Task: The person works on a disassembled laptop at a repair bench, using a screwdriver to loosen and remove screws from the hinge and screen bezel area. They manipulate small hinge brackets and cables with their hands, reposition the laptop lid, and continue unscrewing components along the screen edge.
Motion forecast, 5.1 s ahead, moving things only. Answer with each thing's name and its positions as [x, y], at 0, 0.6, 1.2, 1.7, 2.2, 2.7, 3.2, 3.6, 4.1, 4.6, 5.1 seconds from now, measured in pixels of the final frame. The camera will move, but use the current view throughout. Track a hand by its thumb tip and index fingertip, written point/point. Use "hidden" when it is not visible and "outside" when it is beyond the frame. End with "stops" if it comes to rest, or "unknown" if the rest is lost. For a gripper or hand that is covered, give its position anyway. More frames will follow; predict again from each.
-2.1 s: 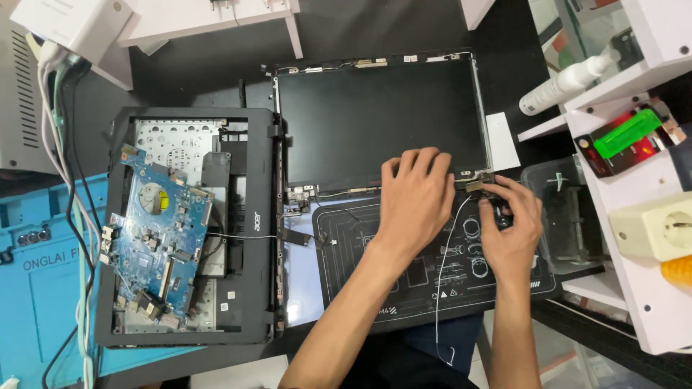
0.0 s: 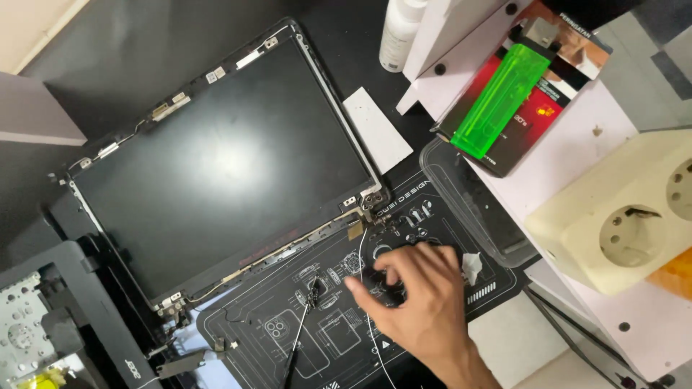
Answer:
thin white antenna cable: [365, 313] [391, 286] [381, 293] [373, 291] [342, 275] [321, 264] [339, 208] [347, 208] [348, 199] [353, 199] [349, 211]
right hand: [357, 276]/[385, 271] [384, 268]/[398, 284] [378, 278]/[391, 283] [383, 255]/[385, 242] [398, 228]/[388, 202] [374, 206]/[376, 167] [397, 211]/[387, 173] [380, 205]/[379, 181] [374, 208]/[371, 182] [382, 219]/[370, 190] [387, 231]/[372, 199]

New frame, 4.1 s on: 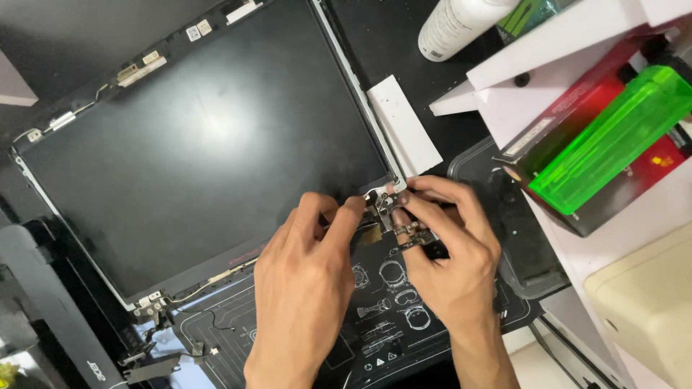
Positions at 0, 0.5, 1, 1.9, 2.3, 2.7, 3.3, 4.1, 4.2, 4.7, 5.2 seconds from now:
metal laptop hinge bracket: [395, 209] [396, 216] [392, 223] [395, 220] [395, 215] [396, 216] [398, 221] [401, 216] stops
thin white antenna cable: [367, 198] [376, 198] [377, 212] [380, 206] [377, 209] [351, 227] [367, 233] [372, 232] [369, 236] [356, 247] [390, 240]
left hand: [339, 252]/[355, 200] [343, 263]/[369, 201] [358, 240]/[368, 218] [352, 251]/[371, 214] [340, 272]/[367, 211] [345, 272]/[360, 212] [368, 285]/[358, 251] [380, 257]/[370, 246] [372, 255]/[359, 259] [363, 256]/[344, 264] [387, 275]/[383, 250]
right hand: [400, 216]/[402, 187] [406, 228]/[399, 195] [410, 241]/[400, 206] [410, 241]/[394, 197] [394, 227]/[401, 196] [379, 207]/[397, 193] [371, 209]/[391, 195] [381, 214]/[398, 197] [380, 211]/[400, 196] stops

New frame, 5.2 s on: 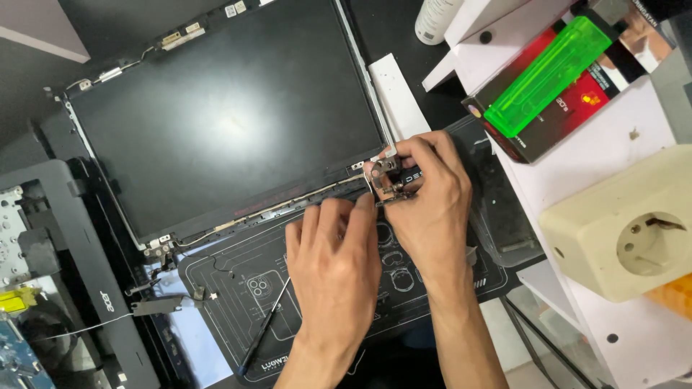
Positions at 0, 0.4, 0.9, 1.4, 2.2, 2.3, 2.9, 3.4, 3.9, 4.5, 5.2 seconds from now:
thin white antenna cable: [371, 189] [371, 196] [360, 204] [361, 212] [384, 233] [386, 233] [382, 233] [376, 235] [369, 235] [356, 255] [219, 296]
left hand: [367, 222]/[364, 196] [383, 237]/[379, 207] [388, 240]/[384, 214] [375, 234]/[375, 219] [364, 248]/[364, 241] [363, 244]/[361, 237] [361, 233]/[354, 232] [359, 237]/[351, 225] [358, 223]/[360, 187] [346, 234]/[362, 190] [349, 257]/[363, 210]
right hand: [366, 166]/[386, 154] [367, 169]/[385, 158] [364, 170]/[382, 160] [362, 170]/[379, 161] [367, 173]/[387, 162] [370, 174]/[389, 162] [376, 174]/[387, 161] [377, 177]/[387, 161] [374, 181]/[385, 164] [377, 188]/[389, 165] [376, 187]/[395, 132]

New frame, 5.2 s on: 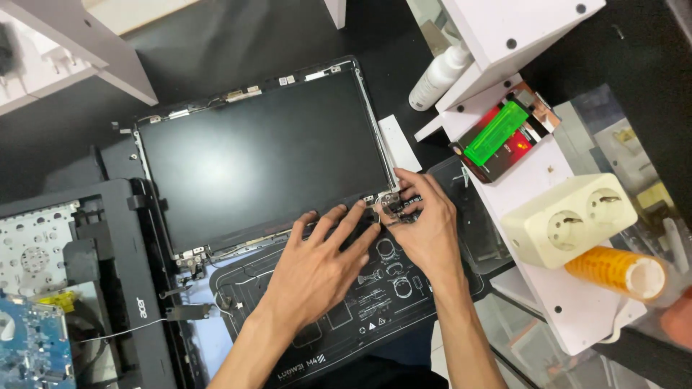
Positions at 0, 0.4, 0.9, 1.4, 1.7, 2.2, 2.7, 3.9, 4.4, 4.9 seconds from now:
metal laptop hinge bracket: [393, 203] [386, 203] [381, 198] stops
left hand: [360, 258]/[373, 220] [280, 243]/[277, 211] [276, 242]/[271, 213] [276, 239]/[270, 208] [296, 234]/[290, 202] [383, 221]/[381, 192] [389, 212]/[381, 193] [382, 209]/[377, 195] [370, 196]/[370, 199] [377, 189]/[365, 206]
right hand: [379, 208]/[394, 168] [376, 207]/[389, 164] [372, 207]/[384, 163] [373, 210]/[381, 161] [374, 207]/[386, 161] [384, 216]/[389, 159] [381, 220]/[388, 166] [394, 204]/[388, 176] [390, 205]/[386, 178] [388, 207]/[385, 176]

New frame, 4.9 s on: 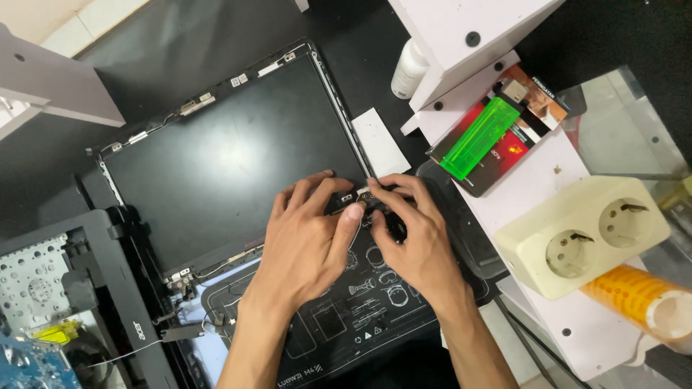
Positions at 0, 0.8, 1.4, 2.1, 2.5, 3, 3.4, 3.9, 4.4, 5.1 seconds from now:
black-handled screwdriver: [285, 330] [285, 330] [285, 330] [285, 333] [289, 330] [261, 280] [282, 242] stops
left hand: [355, 207]/[348, 220] [359, 209]/[338, 231] [382, 219]/[356, 209] [286, 358]/[269, 339] [278, 356]/[267, 344] [243, 306]/[241, 288] [260, 271]/[258, 258] [264, 261]/[260, 250] [262, 256]/[260, 244] [260, 252]/[258, 238]
right hand: [376, 217]/[369, 183] [371, 191]/[374, 171] [369, 192]/[375, 171] [365, 195]/[369, 187] [365, 196]/[360, 191] [368, 210]/[370, 195] [369, 212]/[371, 201] stops

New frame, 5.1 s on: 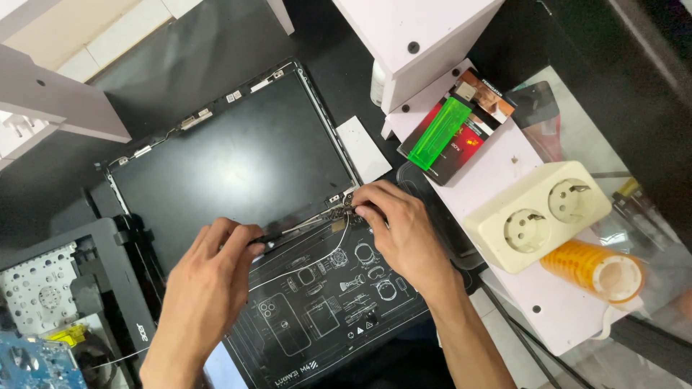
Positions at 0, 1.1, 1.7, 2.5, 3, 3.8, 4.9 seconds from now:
black-handled screwdriver: [279, 234] [310, 197] [286, 208] [278, 223] [273, 223] [282, 220] [281, 227]
left hand: [257, 246]/[255, 234] [286, 228]/[293, 201] [272, 222]/[268, 207] [261, 233]/[259, 217] [255, 233]/[258, 220] [270, 228]/[269, 216] [275, 237]/[269, 222]
right hand: [360, 208]/[357, 199] [364, 207]/[363, 183] [360, 207]/[362, 192] [359, 209]/[359, 199] [360, 198]/[361, 197] [354, 203]/[348, 190] [347, 210]/[348, 190]

